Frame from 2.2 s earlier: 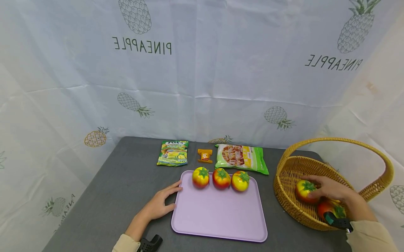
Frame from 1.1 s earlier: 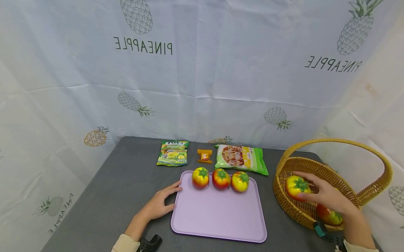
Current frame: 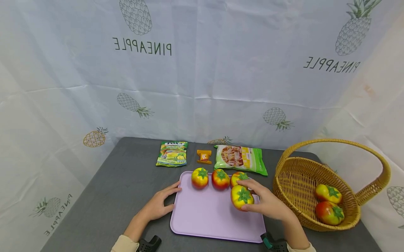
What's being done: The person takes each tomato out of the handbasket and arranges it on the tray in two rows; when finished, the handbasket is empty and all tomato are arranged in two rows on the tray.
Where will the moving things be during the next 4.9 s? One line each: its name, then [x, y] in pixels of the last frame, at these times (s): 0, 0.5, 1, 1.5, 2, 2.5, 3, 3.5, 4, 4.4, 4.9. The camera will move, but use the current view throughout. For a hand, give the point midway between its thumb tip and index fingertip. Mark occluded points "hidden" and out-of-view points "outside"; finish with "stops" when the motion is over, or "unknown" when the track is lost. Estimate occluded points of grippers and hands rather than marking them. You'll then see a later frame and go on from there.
yellow-red tomato: [242, 197] [217, 199] [200, 203] stops
right hand: [239, 196] [213, 198] [196, 202] [194, 202] [194, 203] [195, 202] [199, 200] [220, 192] [257, 190] [288, 187] [316, 177]

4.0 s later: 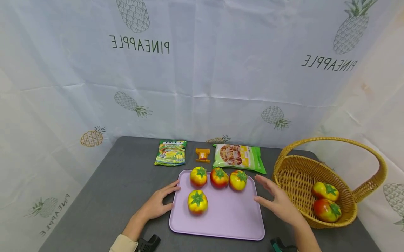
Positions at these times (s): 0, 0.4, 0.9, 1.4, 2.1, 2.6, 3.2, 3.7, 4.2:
right hand: [256, 189] [286, 185] [314, 175] [324, 171] [325, 178] [325, 183] unknown

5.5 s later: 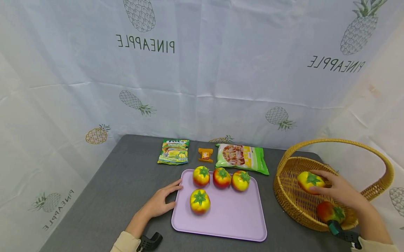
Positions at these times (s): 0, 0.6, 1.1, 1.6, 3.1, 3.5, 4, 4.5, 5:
yellow-red tomato: [311, 182] [291, 187] [268, 195] [246, 200] [225, 203] stops
right hand: [313, 181] [293, 185] [269, 194] [247, 200] [224, 203] [224, 203] [226, 202] [243, 201] [266, 199]

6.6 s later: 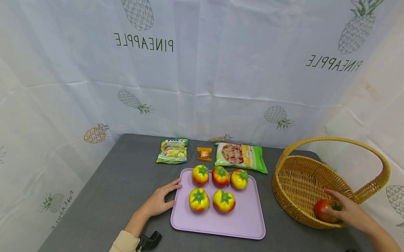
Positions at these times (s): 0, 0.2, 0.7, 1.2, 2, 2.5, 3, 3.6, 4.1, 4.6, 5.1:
mostly red tomato: [328, 211] [328, 211] [327, 210] [326, 210] [316, 201] [306, 192] [294, 189] [274, 192] [257, 197] [248, 201] [245, 201]
right hand: [327, 201] [327, 202] [328, 206] [327, 208] [315, 199] [306, 191] [295, 186] [273, 190] [255, 196] [247, 200] [245, 200]

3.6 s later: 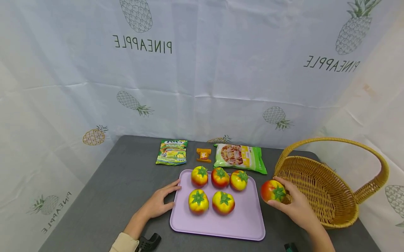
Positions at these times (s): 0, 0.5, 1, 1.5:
mostly red tomato: [273, 192] [256, 197] [247, 202] [245, 201]
right hand: [273, 191] [255, 197] [246, 201] [245, 200]

